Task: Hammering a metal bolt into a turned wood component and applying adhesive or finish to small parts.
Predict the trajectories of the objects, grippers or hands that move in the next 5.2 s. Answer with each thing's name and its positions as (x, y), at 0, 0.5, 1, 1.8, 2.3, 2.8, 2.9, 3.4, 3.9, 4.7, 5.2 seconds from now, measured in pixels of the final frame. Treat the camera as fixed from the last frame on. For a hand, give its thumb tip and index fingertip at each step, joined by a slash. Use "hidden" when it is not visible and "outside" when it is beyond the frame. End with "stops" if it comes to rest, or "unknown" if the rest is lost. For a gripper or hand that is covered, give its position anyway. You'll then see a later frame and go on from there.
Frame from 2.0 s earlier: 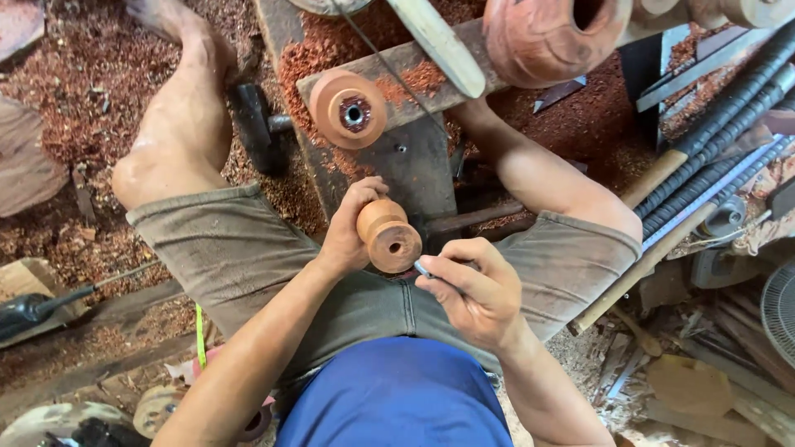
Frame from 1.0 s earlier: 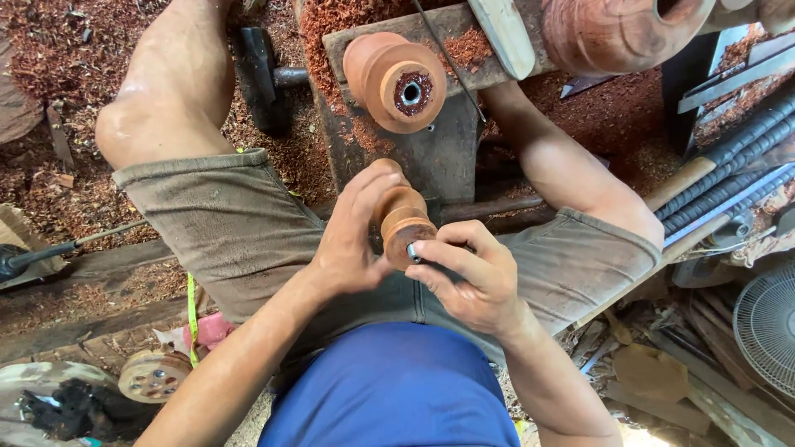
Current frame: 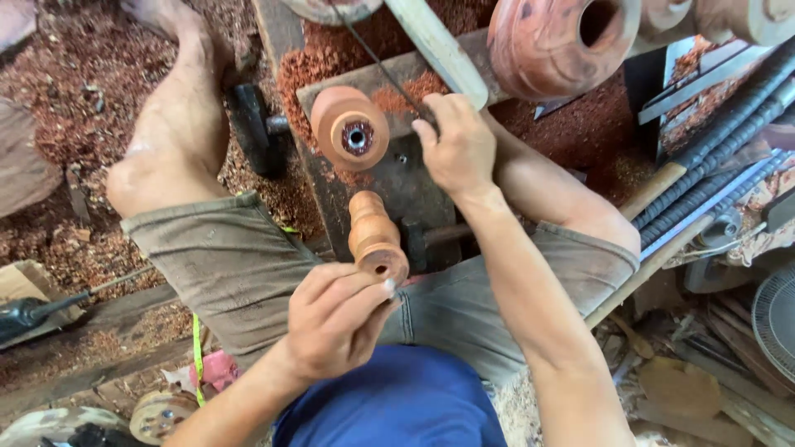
small threaded metal insert: (390, 287) outside outside outside outside outside outside outside outside outside outside
thin metal applicator rod: (383, 65) (378, 44) outside outside outside outside outside outside outside outside outside
left hand: (390, 299)/(382, 285) (129, 15)/outside outside outside outside outside outside outside outside outside outside
right hand: (421, 122)/(431, 99) (435, 96)/(437, 85) outside outside outside outside outside outside outside outside outside

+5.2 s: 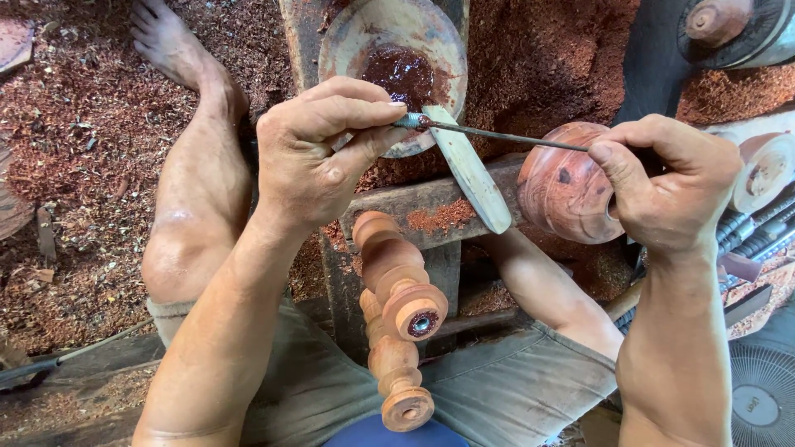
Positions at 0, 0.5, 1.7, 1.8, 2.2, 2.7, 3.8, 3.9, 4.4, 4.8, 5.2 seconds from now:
thin metal applicator rod: (524, 139) (521, 140) (524, 138) (525, 140) (522, 141) (524, 138) (522, 150) (522, 149) (524, 150) (527, 153) (524, 158)
left hand: (401, 134)/(399, 112) (399, 131)/(396, 108) (405, 135)/(401, 114) (404, 134)/(400, 113) (397, 131)/(395, 111) (397, 132)/(395, 114) (402, 137)/(399, 119) (402, 137)/(397, 119) (401, 141)/(399, 129) (403, 142)/(401, 135) (404, 142)/(403, 135)
right hand: (598, 139)/(604, 142) (592, 140)/(602, 142) (595, 138)/(606, 137) (594, 139)/(604, 141) (589, 142)/(602, 143) (590, 143)/(605, 150) (578, 161)/(601, 150) (575, 164)/(599, 150) (583, 159)/(599, 153) (591, 160)/(602, 157) (592, 162)/(601, 163)

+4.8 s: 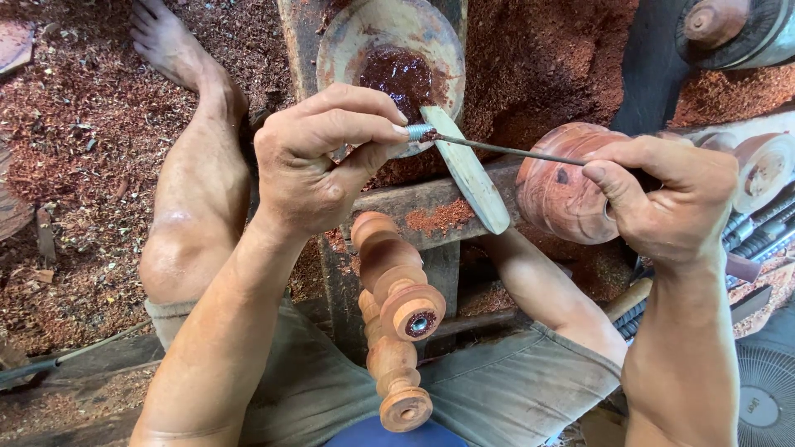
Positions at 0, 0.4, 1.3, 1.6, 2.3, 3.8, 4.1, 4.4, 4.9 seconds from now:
left hand: (402, 141)/(400, 134) (402, 141)/(401, 134) (405, 142)/(399, 131) (403, 141)/(400, 135) (404, 137)/(397, 130) (418, 157)/(409, 159) stops
right hand: (588, 159)/(599, 156) (589, 161)/(598, 162) (588, 158)/(608, 157) (589, 158)/(606, 160) (593, 154)/(605, 154) (578, 168)/(604, 168) (584, 170)/(611, 172) stops

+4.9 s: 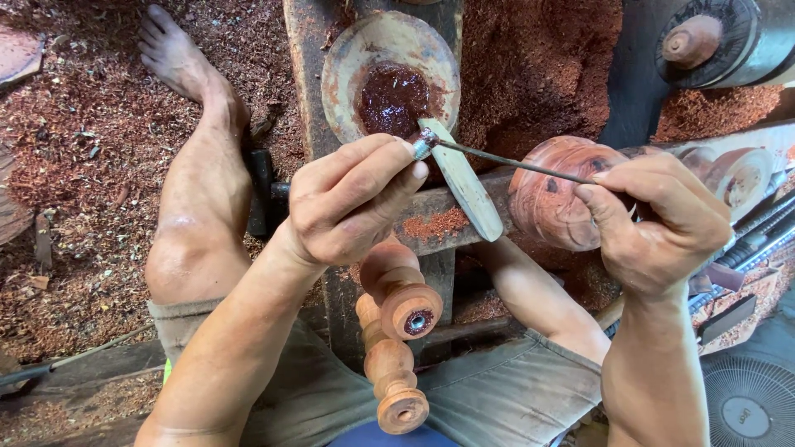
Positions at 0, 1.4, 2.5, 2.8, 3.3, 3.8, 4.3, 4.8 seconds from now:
small threaded metal insert: (424, 147) (421, 148) (417, 163) (415, 159) (412, 158) (407, 157) (401, 157) (392, 168)
thin metal applicator rod: (530, 166) (544, 164) (531, 170) (530, 171) (526, 173) (524, 176) (528, 167) (469, 199)
left hand: (419, 165)/(414, 163) (400, 160)/(407, 160) (403, 169)/(396, 153) (400, 165)/(393, 147) (397, 155)/(392, 152) (383, 147)/(387, 150) (375, 140)/(380, 155) (365, 150)/(370, 170)
right hand: (585, 180)/(606, 179) (610, 184)/(629, 180) (603, 182)/(626, 179) (598, 183)/(621, 182) (594, 186)/(620, 183) (586, 190)/(610, 186) (599, 187)/(618, 184) (494, 229)/(497, 218)

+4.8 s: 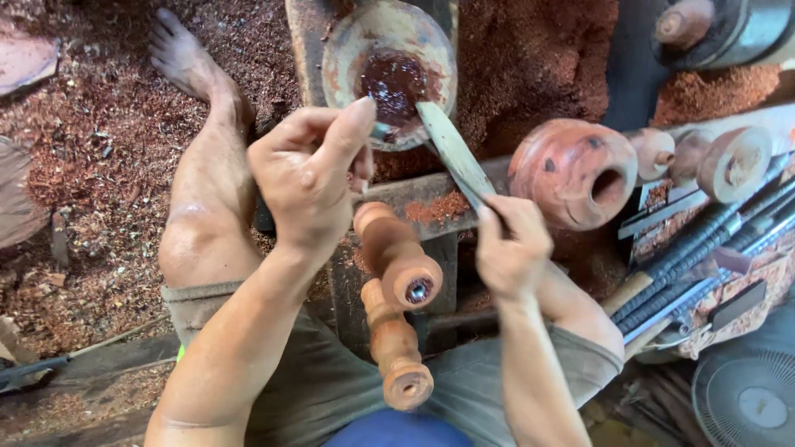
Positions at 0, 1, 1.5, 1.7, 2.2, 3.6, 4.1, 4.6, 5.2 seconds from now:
small threaded metal insert: (383, 132) (401, 387) (405, 382) (405, 382) (405, 382) (402, 390) (401, 396) stops
thin metal applicator rod: (462, 178) (430, 193) (430, 193) (430, 193) (430, 193) (430, 193) (391, 162) (408, 159) (459, 167)
left hand: (357, 113)/(363, 135) (398, 388)/(391, 382) (406, 384)/(395, 381) (408, 383)/(397, 381) (409, 389)/(398, 381) (407, 399)/(402, 391) (408, 406)/(403, 396) (412, 415)/(407, 398) (403, 407)/(404, 401)
right hand: (488, 207)/(490, 196) (442, 336)/(448, 318) (407, 353)/(421, 320) (406, 353)/(417, 321) (406, 349)/(420, 317) (452, 282)/(460, 267) (412, 198)/(422, 189) (428, 195)/(435, 195) (471, 192)/(479, 195)

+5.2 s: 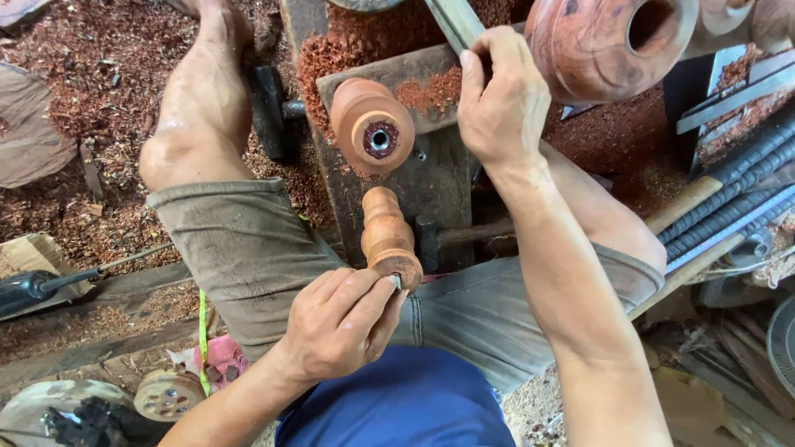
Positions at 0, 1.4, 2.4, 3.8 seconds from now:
small threaded metal insert: (395, 282) outside outside outside
thin metal applicator rod: (452, 27) outside outside outside
left hand: (397, 292)/(391, 277) outside outside outside
right hand: (466, 52)/(477, 54) outside outside outside

